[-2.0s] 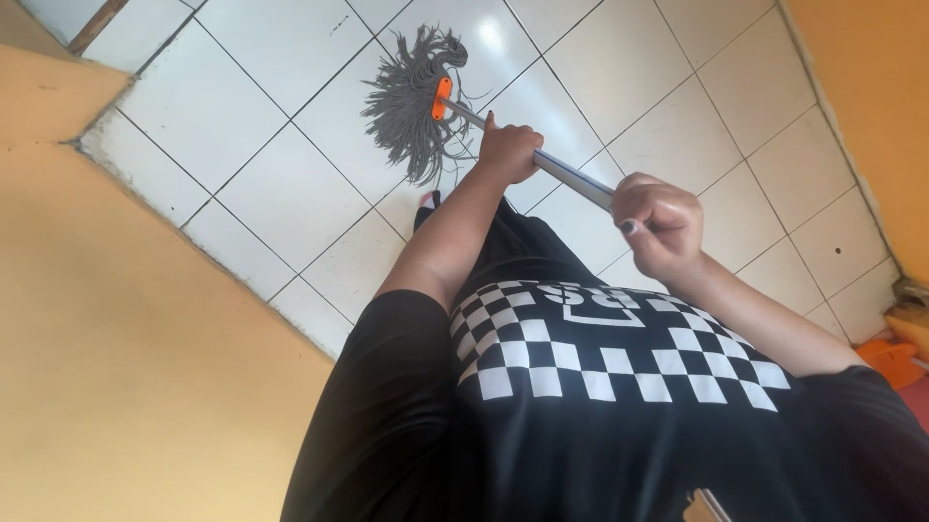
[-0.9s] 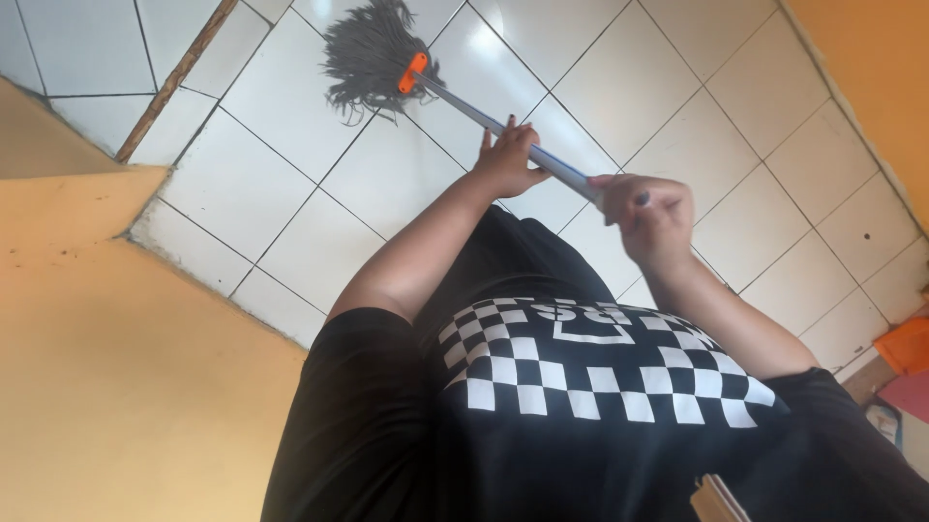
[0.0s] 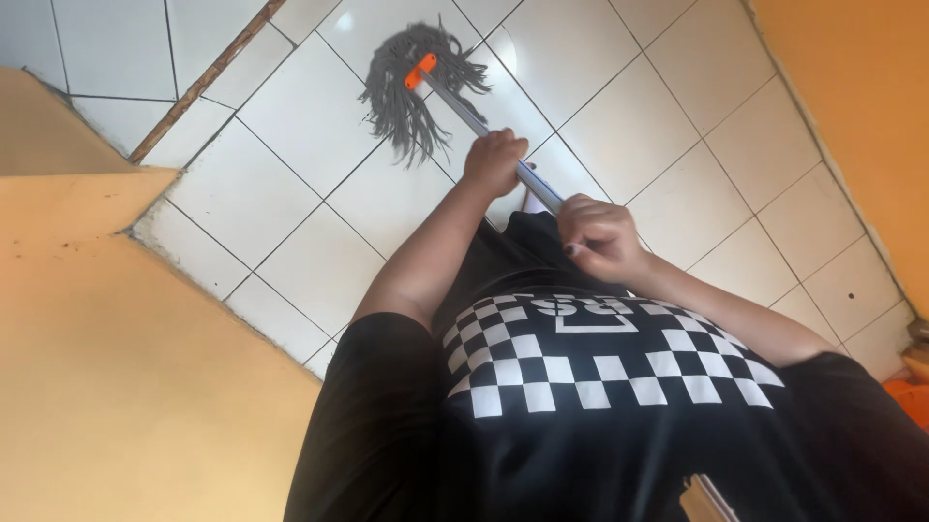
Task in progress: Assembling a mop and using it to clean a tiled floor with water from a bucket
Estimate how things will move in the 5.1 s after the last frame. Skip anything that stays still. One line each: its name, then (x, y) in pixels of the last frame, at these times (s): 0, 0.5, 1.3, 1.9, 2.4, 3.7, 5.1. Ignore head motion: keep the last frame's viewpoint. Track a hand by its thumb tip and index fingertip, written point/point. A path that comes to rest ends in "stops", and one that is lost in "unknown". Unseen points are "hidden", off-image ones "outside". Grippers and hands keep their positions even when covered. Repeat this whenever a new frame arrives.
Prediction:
grey string mop with orange clamp and long handle: (422, 71) outside (563, 89) outside outside outside outside
left hand: (523, 165)/(519, 158) (522, 119)/(512, 94) (617, 172)/(620, 167) (565, 89)/(565, 53) (748, 95)/(738, 91) (710, 45)/(706, 18) outside
right hand: (560, 245)/(570, 253) (565, 159)/(578, 176) (697, 223)/(715, 248) (635, 119)/(658, 143) (920, 52)/outside outside/(790, 54) outside

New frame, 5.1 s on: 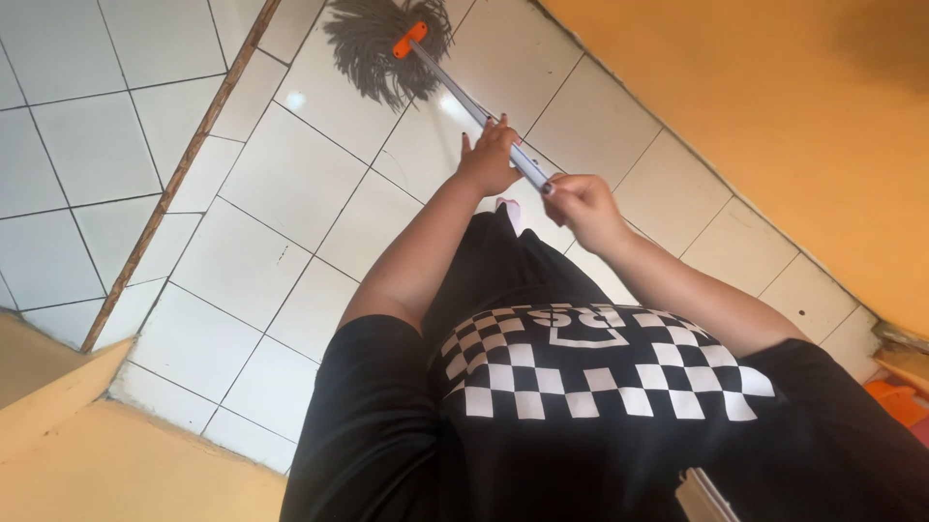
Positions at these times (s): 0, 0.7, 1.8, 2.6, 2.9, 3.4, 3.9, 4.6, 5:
grey string mop with orange clamp and long handle: (411, 41) (509, 53) (614, 71) (644, 15) (588, 88) (462, 269) (477, 289) (708, 130) (684, 199)
left hand: (524, 169)/(519, 146) (595, 176)/(578, 175) (649, 182)/(651, 181) (658, 159)/(659, 141) (641, 204)/(639, 193) (559, 296)/(547, 293) (585, 277)/(566, 287) (681, 223)/(694, 214) (737, 258)/(733, 244)
right hand: (544, 189)/(558, 223) (638, 253)/(675, 256) (734, 224)/(785, 232) (684, 215)/(732, 224) (715, 263)/(749, 283) (635, 383)/(639, 388) (729, 393)/(667, 370) (768, 334)/(765, 330) outside/(897, 350)

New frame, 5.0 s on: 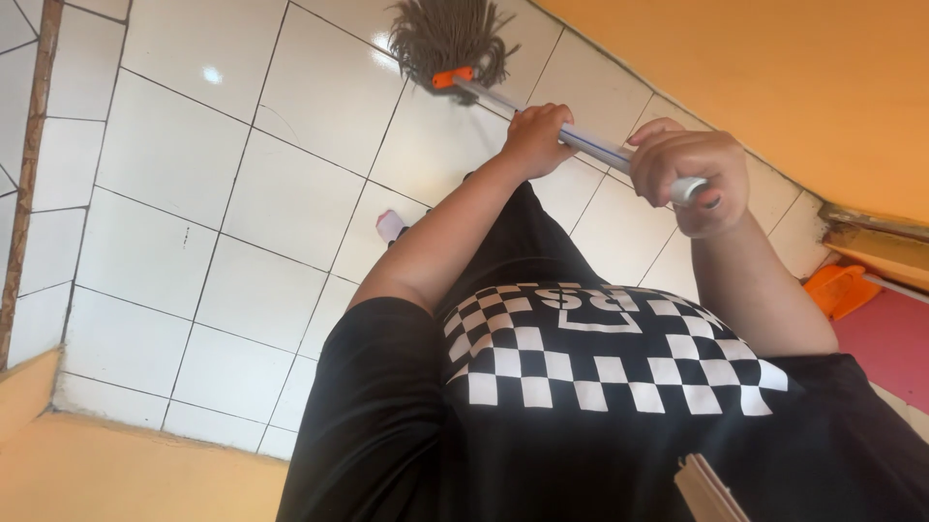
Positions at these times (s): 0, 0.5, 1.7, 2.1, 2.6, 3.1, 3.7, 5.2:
grey string mop with orange clamp and long handle: (454, 78) (463, 145) (498, 175) (416, 265) (351, 318) (488, 285) (508, 314) (445, 384)
left hand: (574, 148)/(568, 132) (569, 173)/(560, 171) (585, 213)/(582, 205) (520, 269)/(521, 266) (468, 300)/(464, 296) (577, 274)/(575, 269) (599, 281)/(593, 273) (551, 319)/(542, 315)
right hand: (721, 205)/(665, 209) (702, 255)/(666, 254) (668, 320)/(662, 324) (594, 430)/(588, 412) (561, 410)/(545, 413) (735, 441)/(686, 420) (798, 470)/(735, 431) (643, 515)/(642, 487)

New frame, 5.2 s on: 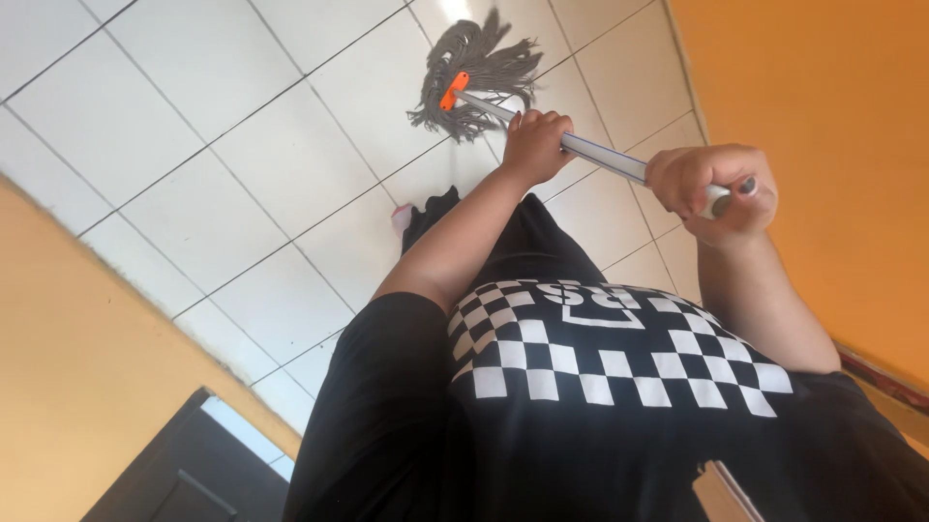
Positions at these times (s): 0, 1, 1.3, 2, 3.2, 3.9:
grey string mop with orange clamp and long handle: (456, 91) (265, 107) (295, 56) (119, 216) (218, 257) outside
left hand: (572, 152)/(565, 141) (423, 168)/(419, 154) (417, 153)/(427, 142) (306, 221)/(298, 212) (394, 235)/(383, 233) (189, 332)/(177, 322)
right hand: (733, 181)/(698, 210) (461, 257)/(455, 275) (392, 253)/(415, 277) (305, 239)/(338, 268) (373, 320)/(411, 332) (96, 410)/(134, 413)

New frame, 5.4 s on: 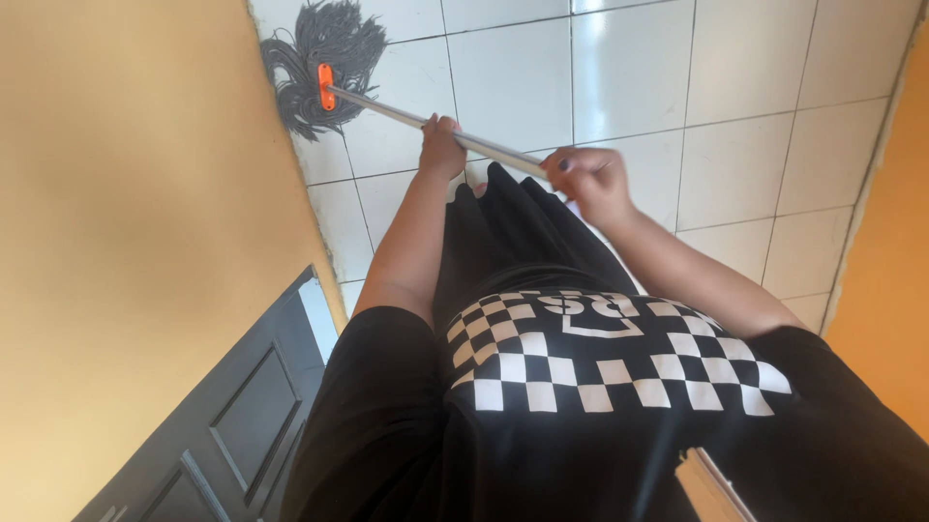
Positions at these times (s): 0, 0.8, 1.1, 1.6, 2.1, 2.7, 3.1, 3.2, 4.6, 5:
grey string mop with orange clamp and long handle: (327, 87) (612, 63) (491, 137) (552, 114) (882, 28) (678, 144) (619, 153) (686, 140) (524, 211) (710, 245)
left hand: (465, 145)/(460, 136) (620, 167)/(624, 155) (573, 189)/(564, 176) (600, 171)/(599, 164) (753, 152)/(769, 143) (705, 183)/(693, 178) (659, 196)/(646, 181) (718, 197)/(707, 180) (565, 230)/(559, 218) (675, 261)/(686, 255)
right hand: (557, 160)/(562, 195) (700, 266)/(713, 291) (777, 221)/(743, 250) (835, 215)/(805, 247) (918, 247)/(924, 273) outside (917, 207)/(879, 241) outside (718, 303)/(705, 327) (828, 391)/(820, 414)

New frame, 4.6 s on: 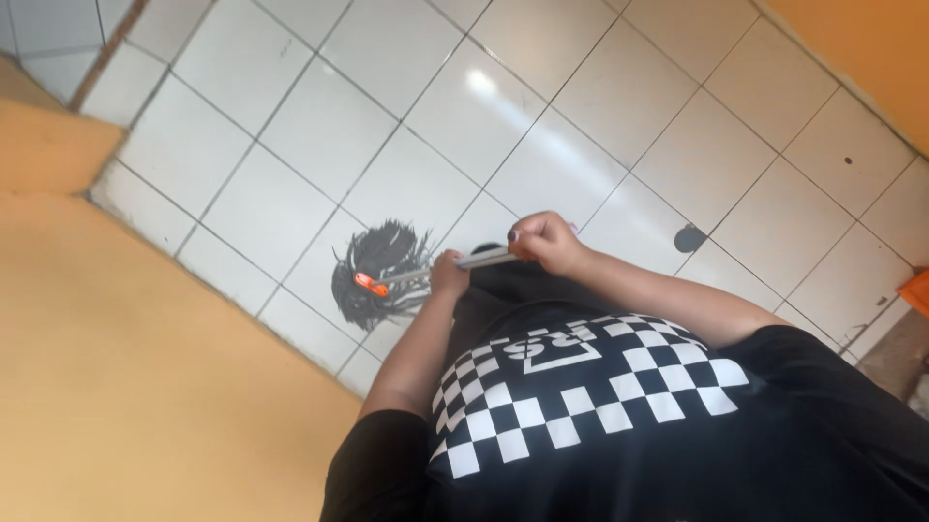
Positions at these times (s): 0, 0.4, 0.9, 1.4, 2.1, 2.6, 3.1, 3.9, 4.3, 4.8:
grey string mop with orange clamp and long handle: (372, 284) (500, 191) (639, 62) (602, 129) outside (685, 7) outside outside outside outside
left hand: (469, 260)/(460, 255) (556, 211)/(557, 199) (651, 169)/(652, 154) (658, 187)/(649, 186) (684, 139)/(695, 119) (697, 139)/(689, 130) (659, 91)/(648, 67) (804, 34)/(794, 24) (742, 39)/(719, 14) (862, 16)/(857, 8)
right hand: (509, 233)/(525, 257) (628, 224)/(663, 245) (762, 184)/(782, 210) (852, 128)/(854, 175) (814, 108)/(827, 138) (923, 44)/(894, 99) (763, 56)/(764, 87) outside outside/(898, 11) outside

